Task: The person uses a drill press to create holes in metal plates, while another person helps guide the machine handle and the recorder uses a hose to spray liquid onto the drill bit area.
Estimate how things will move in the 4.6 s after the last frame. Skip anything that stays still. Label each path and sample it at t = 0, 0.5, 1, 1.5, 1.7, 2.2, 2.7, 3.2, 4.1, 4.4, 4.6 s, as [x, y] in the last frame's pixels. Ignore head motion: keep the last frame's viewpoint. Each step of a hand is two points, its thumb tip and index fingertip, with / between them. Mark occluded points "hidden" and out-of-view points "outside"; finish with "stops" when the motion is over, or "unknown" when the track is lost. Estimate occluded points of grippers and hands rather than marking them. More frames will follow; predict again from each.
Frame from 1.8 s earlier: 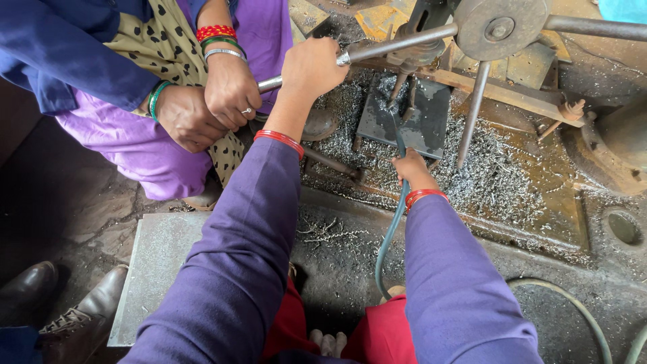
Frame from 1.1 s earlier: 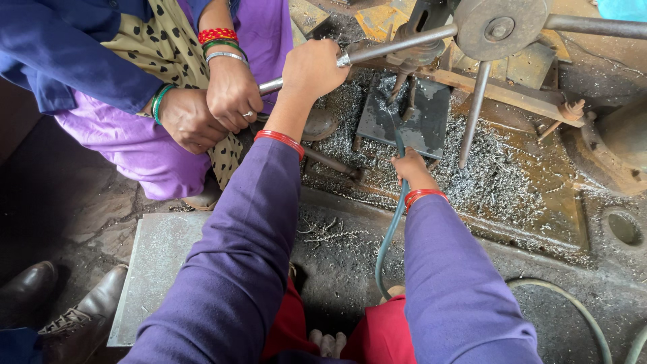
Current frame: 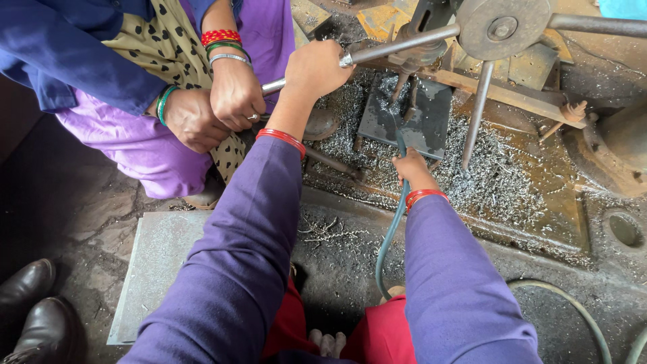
steel drill press feed handle: [404, 43] [404, 44] [404, 42] [403, 43] [399, 44] [397, 47] [392, 50] [373, 47] [389, 50] stops
blue-green coolant hose: [397, 219] [397, 219] [395, 219] [397, 219] [397, 218] [391, 219] [391, 221] [395, 146] [386, 223] stops
left hand: [351, 67]/[336, 60] [342, 63]/[338, 60] [339, 63]/[335, 59] [338, 64]/[335, 60] [337, 63]/[334, 60] [345, 68]/[337, 64] [351, 73]/[337, 69] [338, 76]/[325, 70] [346, 78]/[338, 74] stops

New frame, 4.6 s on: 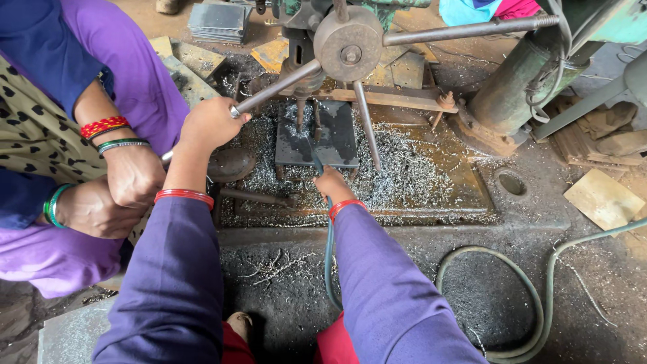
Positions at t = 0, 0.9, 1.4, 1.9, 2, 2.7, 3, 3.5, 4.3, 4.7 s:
left hand: [248, 119]/[237, 116] [250, 119]/[240, 114] [247, 115]/[235, 110] [240, 110]/[227, 106] [238, 108]/[226, 106] [248, 115]/[237, 109] stops

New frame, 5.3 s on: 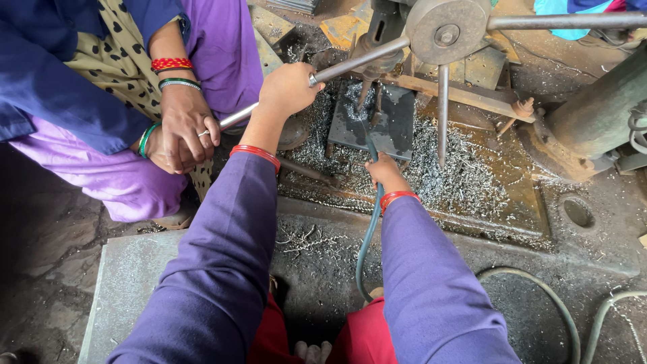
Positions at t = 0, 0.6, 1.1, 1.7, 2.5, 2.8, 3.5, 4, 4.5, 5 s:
left hand: [322, 88]/[312, 81] [324, 89]/[313, 81] [324, 90]/[314, 82] [325, 91]/[314, 84] [326, 92]/[316, 85] [326, 93]/[317, 85] [326, 93]/[317, 85] [327, 95]/[318, 85] [329, 96]/[321, 86] [331, 98]/[322, 89]

